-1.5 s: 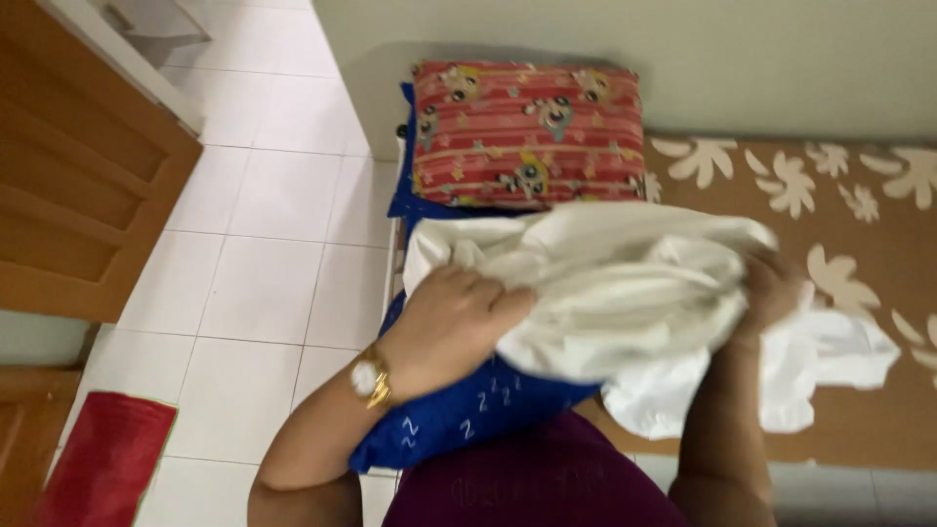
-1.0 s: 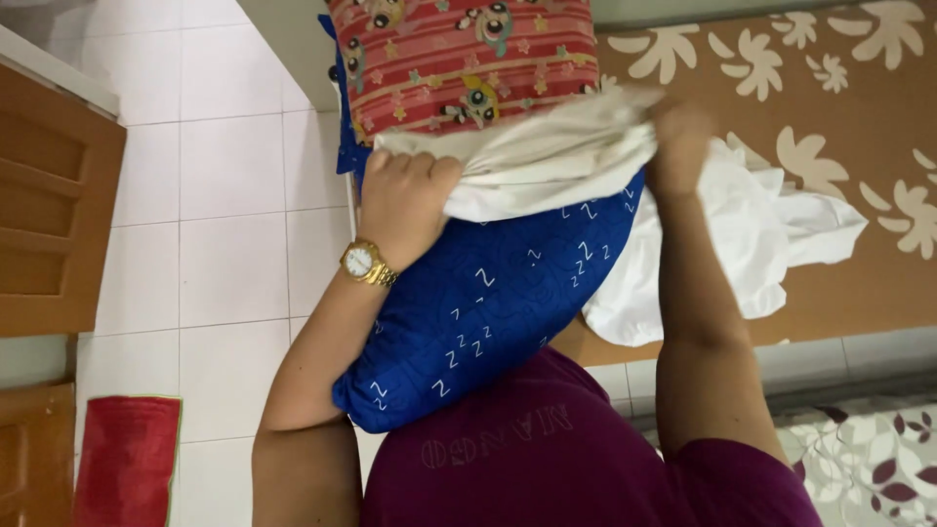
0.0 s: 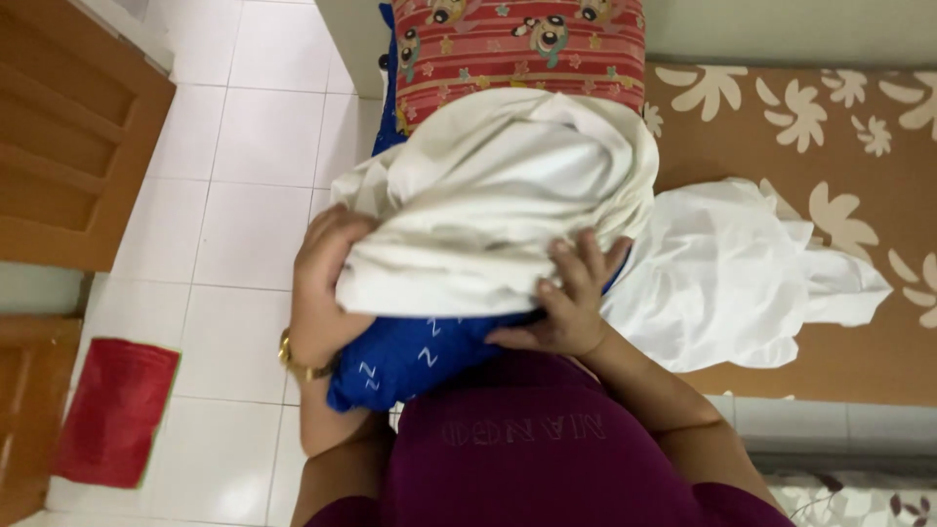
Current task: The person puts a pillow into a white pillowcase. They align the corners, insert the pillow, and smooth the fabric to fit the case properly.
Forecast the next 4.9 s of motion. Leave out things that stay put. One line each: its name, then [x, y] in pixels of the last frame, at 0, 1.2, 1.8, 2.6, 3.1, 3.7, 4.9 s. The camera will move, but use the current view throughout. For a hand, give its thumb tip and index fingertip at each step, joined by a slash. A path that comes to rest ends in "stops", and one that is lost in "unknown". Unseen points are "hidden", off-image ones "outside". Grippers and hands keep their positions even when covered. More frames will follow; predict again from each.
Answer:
white pillowcase: [498, 208] [509, 211] [519, 206] [565, 250] [674, 261] [757, 250] [794, 280]
blue pillow with Z pattern: [432, 348] [488, 331] [506, 333] [494, 356] [547, 357] [636, 325] [603, 345]
left hand: [405, 280]/[384, 238] [420, 268]/[422, 250] [441, 281]/[422, 276] [484, 309]/[424, 239] [564, 330]/[542, 276] [643, 340]/[590, 269] [609, 264]/[621, 238]
right hand: [488, 335]/[539, 275] [531, 275]/[518, 261] [503, 252]/[498, 240] [522, 334]/[529, 320] [595, 364]/[587, 329] [692, 307]/[689, 288] [853, 249]/[886, 216]

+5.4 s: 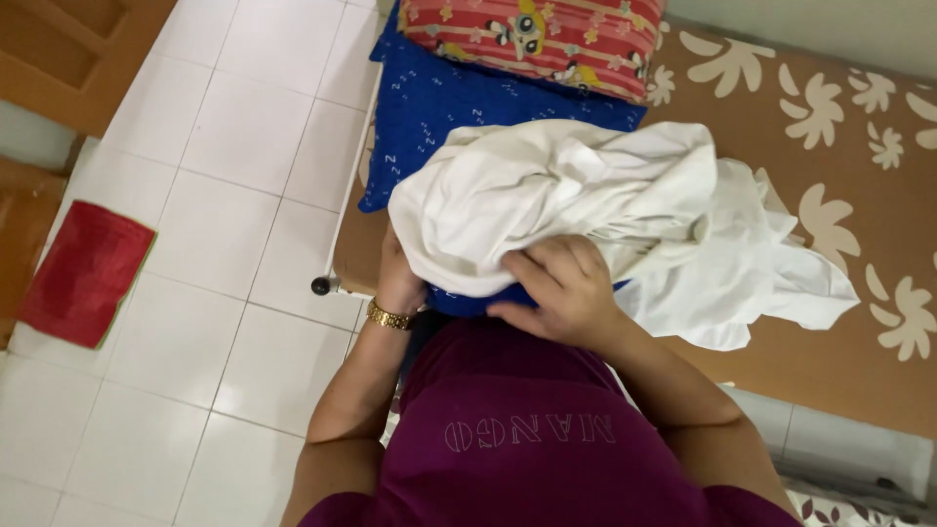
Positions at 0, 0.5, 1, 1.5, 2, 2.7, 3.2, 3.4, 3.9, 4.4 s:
white pillowcase: [549, 202] [543, 207] [543, 222] [548, 215] [529, 210] [557, 158] [535, 198] [541, 219] [528, 221] [561, 212]
blue pillow with Z pattern: [476, 302] [597, 293] [555, 305] [517, 317] [514, 322] [531, 280] [467, 291] [460, 297] [460, 305] [473, 303]
left hand: [429, 226]/[419, 203] [480, 275]/[453, 220] [462, 278]/[441, 208] [427, 219]/[458, 199] [450, 252]/[462, 209] [480, 270]/[483, 235] [430, 209]/[432, 195] [427, 221]/[448, 211] [447, 236]/[459, 225] [472, 235]/[476, 226]
right hand: [494, 305]/[508, 257] [476, 297]/[454, 281] [560, 224]/[578, 195] [511, 280]/[511, 239] [608, 84]/[618, 84] [537, 203]/[560, 181] [511, 297]/[508, 286] [520, 311]/[516, 298] [614, 172]/[620, 174] [536, 285]/[541, 254]

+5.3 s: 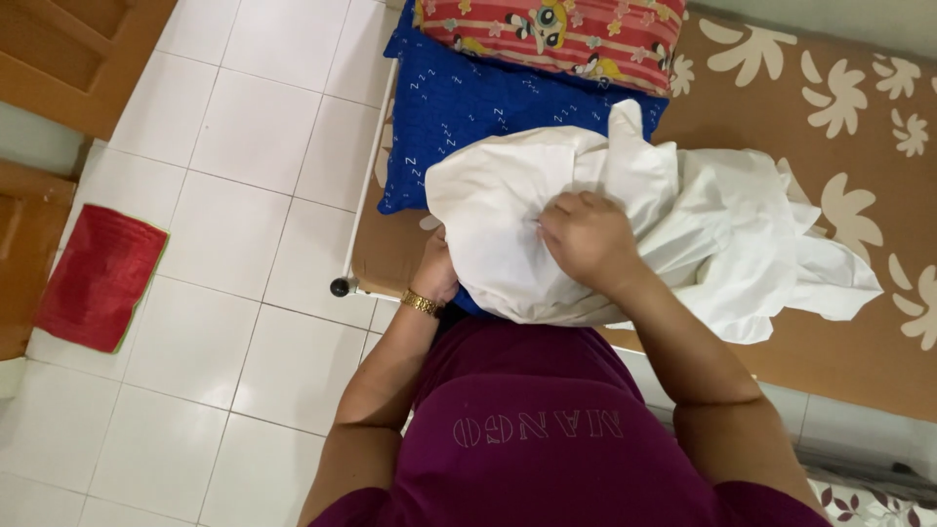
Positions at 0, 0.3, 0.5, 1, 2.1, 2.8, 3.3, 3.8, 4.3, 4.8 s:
white pillowcase: [556, 217] [555, 238] [557, 240] [543, 237] [557, 231] [561, 231] [558, 237] [563, 227] [585, 238] [571, 196]
blue pillow with Z pattern: [467, 302] hidden hidden hidden hidden [442, 205] [456, 193] [450, 194] [471, 197] [465, 218]
left hand: [478, 234]/[475, 218] [475, 229]/[482, 212] [473, 232]/[486, 215] [463, 224]/[460, 204] [465, 241]/[466, 220] [434, 261]/[443, 242] [429, 250]/[443, 234] [476, 203]/[492, 188] [468, 256]/[474, 240] [464, 230]/[455, 229]
right hand: [542, 229]/[547, 224] [520, 371]/[523, 369] [520, 329]/[521, 335] [530, 288]/[534, 258] [565, 276]/[550, 218] [580, 251]/[579, 225] [601, 135]/[593, 131] [566, 254]/[560, 237] [608, 250]/[611, 241] [582, 205]/[578, 190]

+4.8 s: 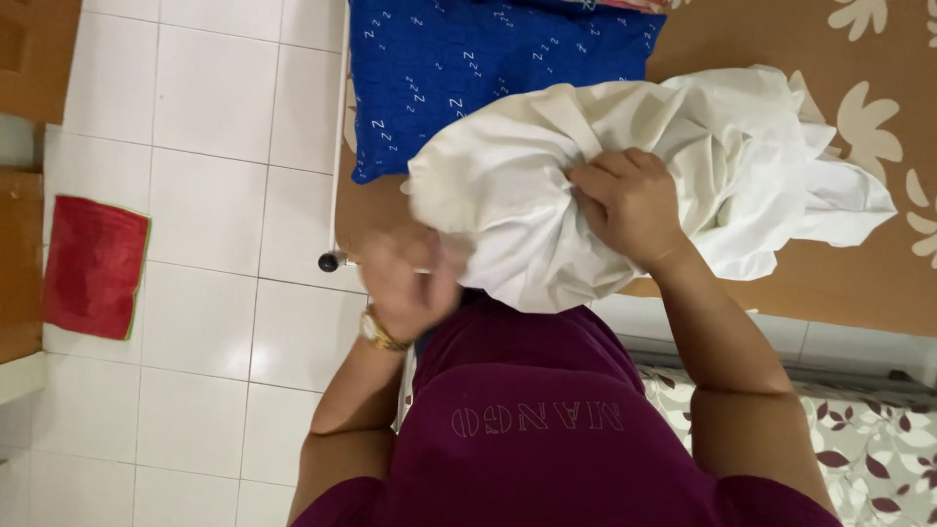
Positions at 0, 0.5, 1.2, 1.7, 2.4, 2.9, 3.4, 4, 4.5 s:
white pillowcase: [564, 190] [580, 203] [591, 197] [573, 184] [598, 177] [623, 193] [621, 204] [590, 213] [608, 204]
blue pillow with Z pattern: [449, 216] [440, 259] [431, 223] [431, 219] [463, 224] hidden hidden hidden hidden
left hand: [447, 243]/[436, 242] [585, 281]/[590, 269] [493, 258]/[491, 240] [491, 257]/[483, 247] [486, 265]/[485, 264] [508, 201]/[502, 194] [487, 217]/[487, 199] [442, 271]/[444, 270] [501, 204]/[511, 177]
right hand: [577, 193]/[572, 178] [669, 191]/[662, 184] [588, 274]/[581, 259] [527, 217]/[543, 160] [578, 148]/[588, 134] [601, 230]/[613, 196] [753, 207]/[755, 192] [674, 144]/[673, 142] [565, 274]/[551, 246]

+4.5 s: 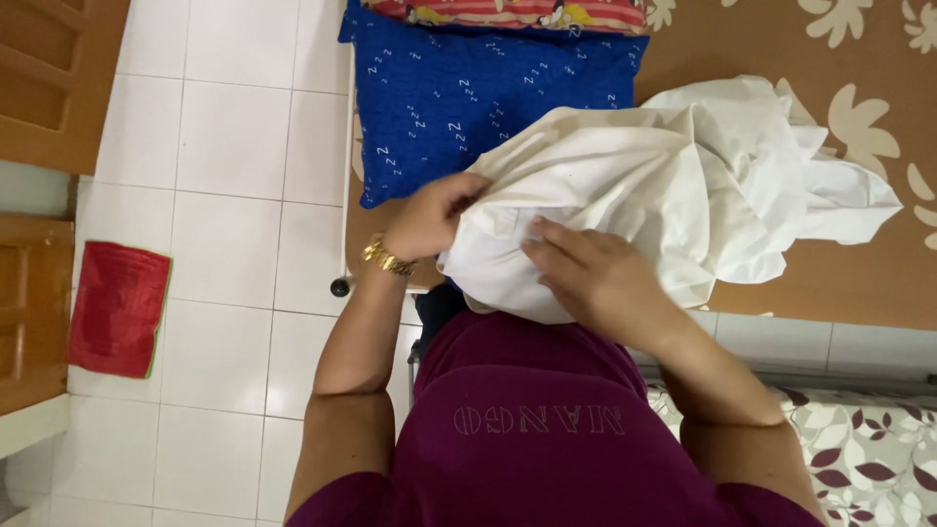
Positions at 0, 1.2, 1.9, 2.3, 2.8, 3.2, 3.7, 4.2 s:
blue pillow with Z pattern: hidden hidden [435, 239] [446, 237] [442, 224] [440, 220] [437, 242] hidden
left hand: [487, 216]/[494, 189] [471, 235]/[467, 236] [445, 313]/[450, 303] [476, 320]/[481, 314] [496, 292]/[481, 260] [465, 277]/[469, 268] [553, 283]/[561, 258] [520, 251]/[489, 207]
right hand: [547, 277]/[530, 250] [772, 166]/[770, 148] [617, 258]/[610, 249] [686, 300]/[685, 294] [652, 223]/[665, 188] [709, 190]/[712, 199] [692, 247]/[694, 203] [710, 160]/[701, 160]

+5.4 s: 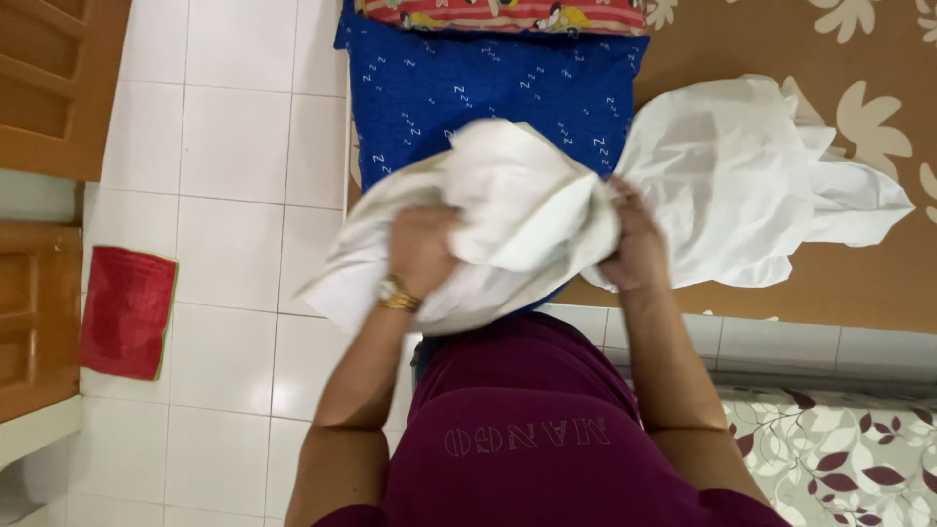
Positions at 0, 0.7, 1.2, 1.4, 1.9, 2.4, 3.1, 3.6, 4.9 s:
white pillowcase: [476, 231] [473, 262] [469, 226] [469, 218] [446, 239] [480, 245] [435, 232] [393, 267] [439, 267]
left hand: [465, 239]/[462, 216] [473, 325]/[470, 320] [472, 226]/[452, 216] [469, 213]/[454, 190] [422, 255]/[414, 239] [419, 231]/[408, 219] [523, 262]/[512, 244] [547, 324]/[550, 323] [456, 269]/[442, 250]
right hand: [609, 196]/[597, 175] [568, 162]/[571, 163] [595, 226]/[594, 211] [585, 216]/[584, 201] [572, 242]/[574, 244] [589, 284]/[596, 291] [604, 218]/[596, 197] [563, 233]/[514, 221] [556, 215]/[555, 212]

